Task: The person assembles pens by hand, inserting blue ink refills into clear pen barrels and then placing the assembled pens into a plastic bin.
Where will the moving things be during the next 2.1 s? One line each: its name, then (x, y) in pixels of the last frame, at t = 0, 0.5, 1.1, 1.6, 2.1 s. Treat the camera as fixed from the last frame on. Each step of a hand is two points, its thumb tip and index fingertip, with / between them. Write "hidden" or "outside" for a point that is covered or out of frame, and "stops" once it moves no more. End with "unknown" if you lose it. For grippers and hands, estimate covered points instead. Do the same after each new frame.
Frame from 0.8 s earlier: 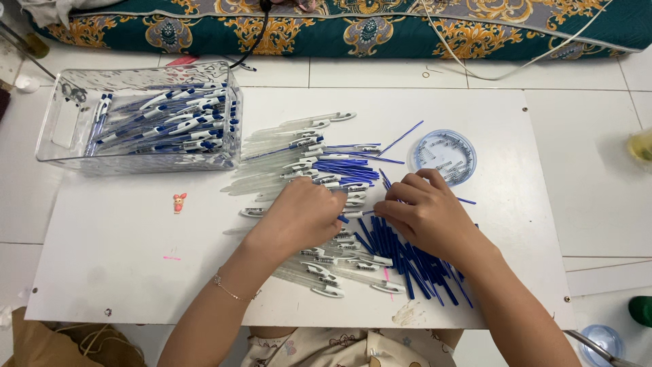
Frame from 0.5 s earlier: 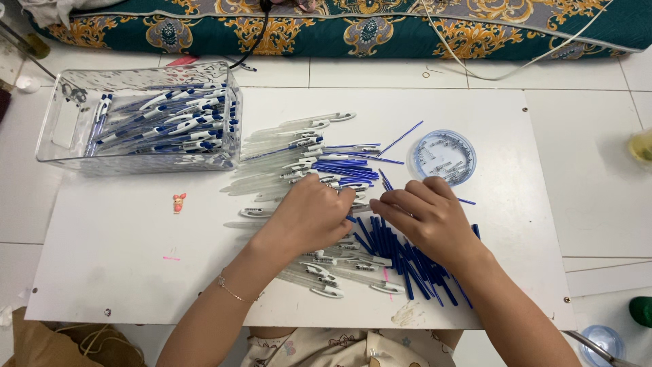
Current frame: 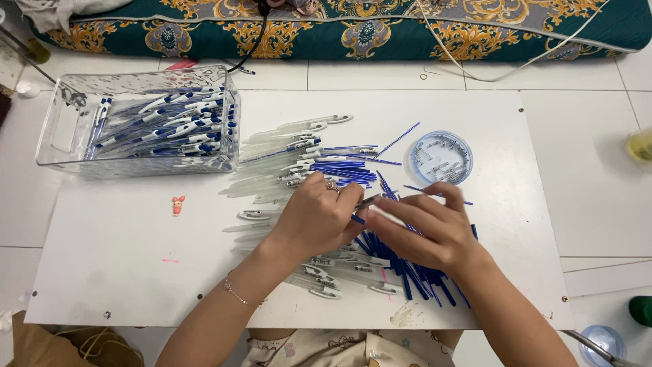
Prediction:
clear pen barrel with white clip: (359, 206) (360, 185) (364, 182) (367, 191) (367, 191)
blue ink refill: (359, 219) (396, 211) (415, 188) (398, 190) (393, 191)
left hand: (364, 212)/(356, 203) (363, 190)/(357, 186) (346, 183)/(375, 171) (358, 188)/(373, 180) (369, 191)/(370, 182)
right hand: (372, 217)/(366, 219) (414, 218)/(418, 222) (436, 182)/(425, 174) (408, 186)/(405, 182) (390, 200)/(394, 179)

